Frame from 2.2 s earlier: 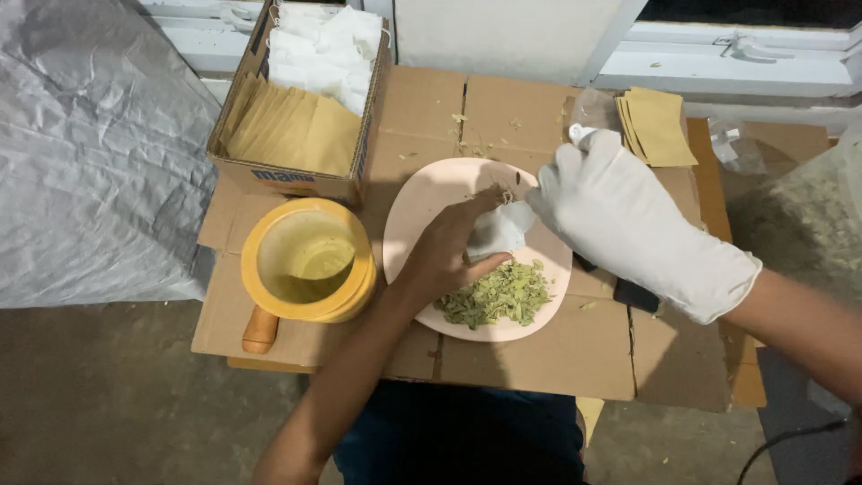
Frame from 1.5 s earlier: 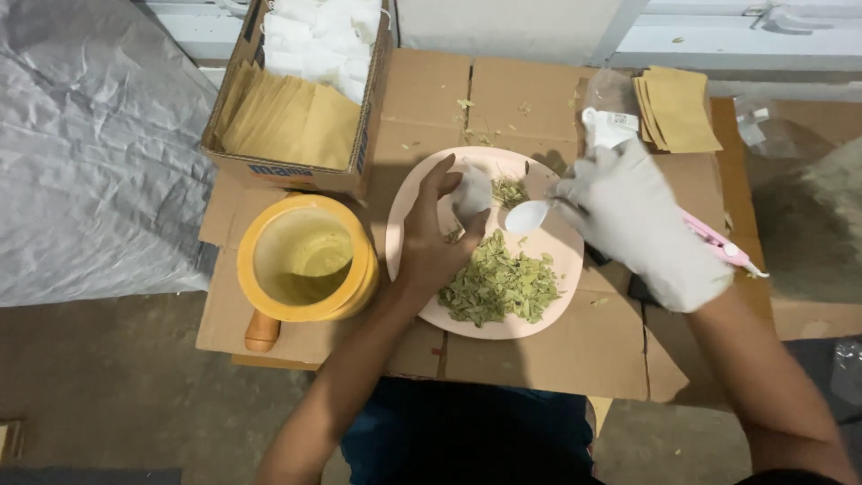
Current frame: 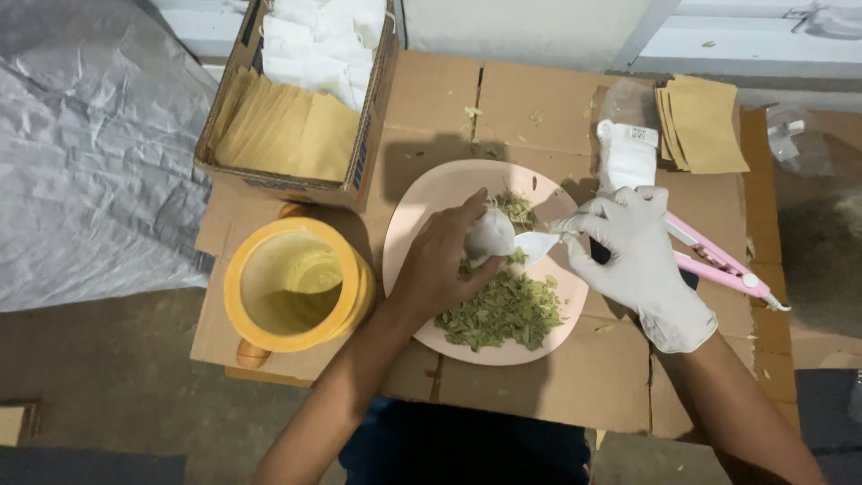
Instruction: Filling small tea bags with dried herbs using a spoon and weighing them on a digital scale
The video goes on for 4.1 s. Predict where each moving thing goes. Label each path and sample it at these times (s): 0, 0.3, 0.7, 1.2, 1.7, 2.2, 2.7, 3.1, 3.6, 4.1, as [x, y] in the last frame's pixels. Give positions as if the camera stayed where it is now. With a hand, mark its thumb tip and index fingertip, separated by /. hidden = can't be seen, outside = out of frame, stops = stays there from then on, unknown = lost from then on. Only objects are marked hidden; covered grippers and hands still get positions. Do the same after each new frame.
small white tea bag: [490, 234] [492, 236] [490, 236] [496, 244] [499, 250] [502, 251] [495, 246] [468, 216] [458, 209] [465, 212]
white plastic spoon: [556, 238] [556, 242] [557, 242] [593, 225] [564, 233] [549, 235] [562, 239] [539, 225] [487, 249] [512, 251]
left hand: [498, 259]/[481, 193] [500, 260]/[484, 193] [498, 258]/[482, 191] [503, 265]/[492, 200] [503, 270]/[499, 205] [511, 272]/[502, 211] [507, 273]/[500, 202] [487, 233]/[457, 177] [475, 228]/[433, 178] [476, 229]/[438, 178]
right hand: [565, 239]/[572, 241] [564, 242]/[569, 243] [566, 241]/[571, 243] [600, 224]/[593, 218] [577, 234]/[581, 237] [568, 243]/[581, 244] [621, 216]/[610, 264] [549, 231]/[555, 225] [497, 243]/[504, 252] [522, 253]/[524, 250]

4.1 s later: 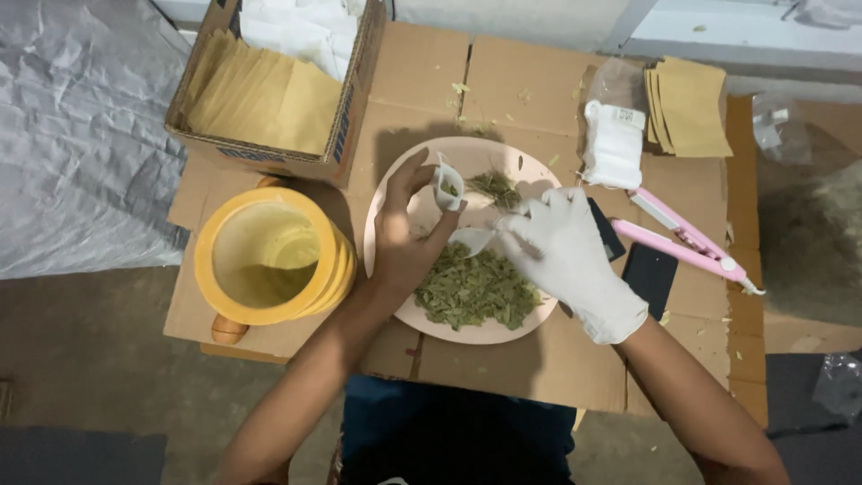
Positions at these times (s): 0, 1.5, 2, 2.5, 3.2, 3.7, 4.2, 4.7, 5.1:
small white tea bag: [448, 187] [475, 227] [476, 227] [480, 235] [493, 238] [484, 237] [505, 252] [459, 195] [459, 199]
white plastic spoon: [496, 230] [525, 224] [559, 203] [555, 212] [528, 226] [553, 221] [549, 254] [533, 195] [521, 211]
left hand: [459, 205]/[421, 151] [476, 253]/[467, 181] [487, 251]/[475, 180] [484, 258]/[479, 182] [492, 257]/[495, 194] [495, 255]/[490, 197] [504, 270]/[512, 207] [467, 218]/[430, 162] [472, 218]/[438, 169]
right hand: [505, 233]/[507, 230] [546, 224]/[556, 230] [567, 202]/[566, 202] [559, 210]/[564, 214] [539, 236]/[539, 226] [545, 233]/[553, 186] [572, 266]/[550, 237] [552, 195]/[546, 202] [510, 213]/[517, 241]

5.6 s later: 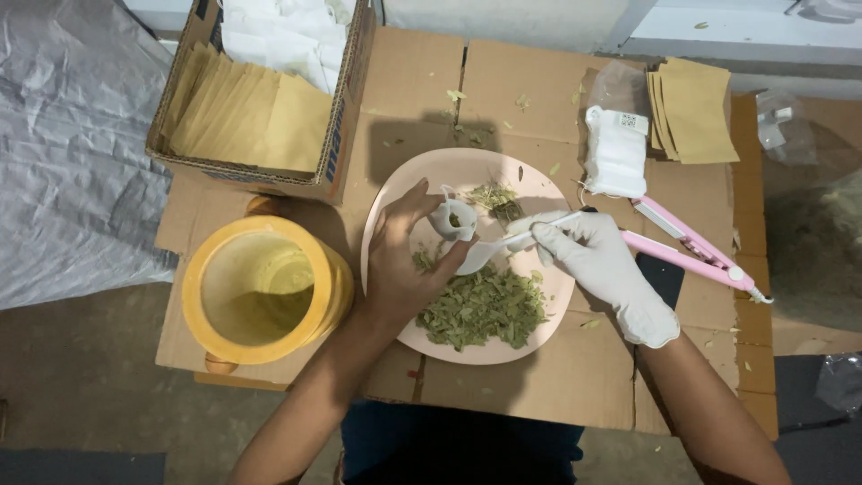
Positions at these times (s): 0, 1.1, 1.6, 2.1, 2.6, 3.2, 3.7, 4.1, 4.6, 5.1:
small white tea bag: [454, 220] [450, 220] [453, 221] [453, 222] [451, 228] [471, 245] [480, 246] [475, 245] [445, 208] [438, 212]
white plastic spoon: [512, 240] [522, 216] [512, 242] [514, 242] [533, 227] [571, 215] [546, 255] [550, 252] [542, 212] [491, 253]
left hand: [470, 239]/[426, 188] [468, 238]/[420, 179] [469, 240]/[426, 186] [469, 237]/[427, 181] [470, 244]/[441, 192] [489, 270]/[465, 195] [491, 271]/[473, 197] [486, 265]/[470, 198] [463, 233]/[413, 170] [459, 230]/[419, 189]
right hand: [524, 230]/[537, 272] [541, 208]/[546, 242] [525, 226]/[537, 259] [531, 218]/[537, 248] [564, 195]/[544, 215] [608, 194]/[574, 208] [574, 279]/[550, 258] [587, 281]/[559, 257] [573, 208]/[556, 212] [505, 248]/[498, 249]

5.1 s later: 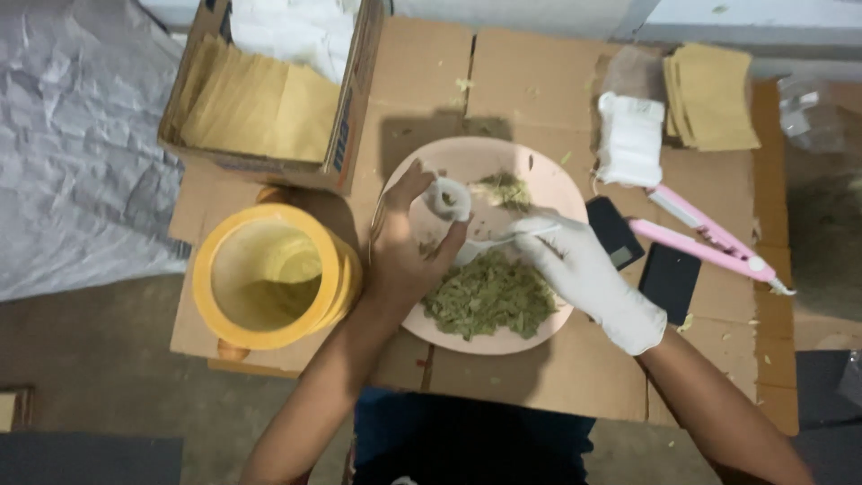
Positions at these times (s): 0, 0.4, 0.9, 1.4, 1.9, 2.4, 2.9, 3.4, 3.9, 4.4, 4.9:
small white tea bag: [447, 199] [455, 203] [460, 207] [462, 209] [465, 210] [466, 211] [482, 238] [482, 240] [473, 225] stops
white plastic spoon: [501, 241] [535, 224] [524, 233] [553, 218] [567, 226] [565, 213] [601, 195] [581, 224] [614, 201] [553, 223] [551, 230]
left hand: [468, 217]/[428, 176] [473, 222]/[441, 183] [477, 226]/[449, 184] [478, 227]/[450, 185] [483, 229]/[454, 185] [480, 234]/[453, 186] [502, 259]/[477, 199] [499, 261]/[472, 188] [489, 248]/[460, 184] [493, 252]/[461, 178] [492, 253]/[463, 186]
right hand: [515, 236]/[508, 237] [559, 211]/[536, 217] [540, 209]/[530, 223] [574, 189]/[561, 203] [572, 198]/[571, 211] [583, 176]/[573, 193] [634, 163]/[602, 175] [625, 228]/[588, 222] [681, 191]/[634, 187] [564, 189]/[560, 209] [562, 193]/[563, 219]

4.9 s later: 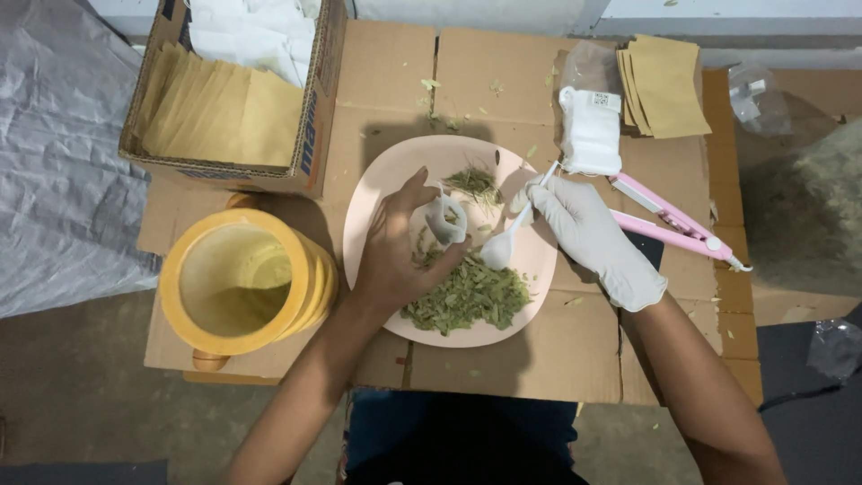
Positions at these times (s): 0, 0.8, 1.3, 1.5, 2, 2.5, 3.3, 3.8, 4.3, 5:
white plastic spoon: [517, 221] [513, 214] [514, 215] [512, 215] [514, 213] [508, 215] [514, 209] [522, 209] [540, 188] [522, 231]
right hand: [526, 185]/[528, 210] [525, 173]/[522, 201] [519, 181]/[516, 207] [523, 176]/[523, 206] [525, 176]/[524, 205] [520, 186]/[523, 213] [529, 171]/[526, 198] [537, 170]/[527, 191] [573, 166]/[550, 183] [554, 253]/[533, 237]

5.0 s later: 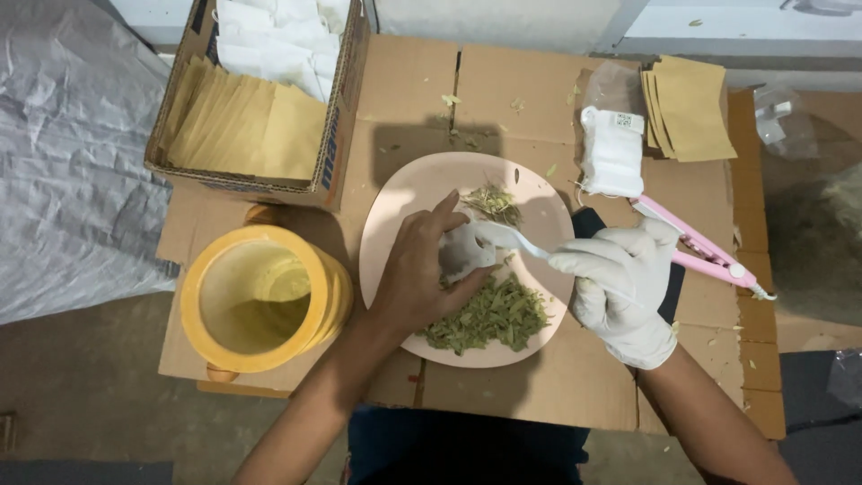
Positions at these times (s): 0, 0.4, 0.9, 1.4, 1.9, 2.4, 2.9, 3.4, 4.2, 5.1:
small white tea bag: [466, 251] [468, 243] [453, 229] [462, 241] [463, 242] [464, 241] [463, 240] [463, 240] [458, 237] [460, 234]
white plastic spoon: [543, 255] [559, 248] [543, 222] [522, 234] [522, 241] [526, 235] [518, 244] [516, 245] [515, 241] [553, 216]
left hand: [485, 270]/[456, 199] [482, 265]/[460, 209] [477, 252]/[416, 178] [477, 263]/[449, 215] [478, 263]/[452, 214] [477, 263]/[443, 201] [477, 261]/[451, 215] [480, 259]/[454, 216] [477, 257]/[449, 212] [474, 256]/[446, 194]
right hand: [576, 280]/[553, 261] [607, 282]/[570, 261] [559, 207]/[550, 220] [531, 215]/[528, 230] [526, 213]/[528, 233] [542, 206]/[538, 226] [525, 216]/[524, 235] [517, 219]/[528, 243] [524, 216]/[522, 233] [584, 185]/[557, 200]

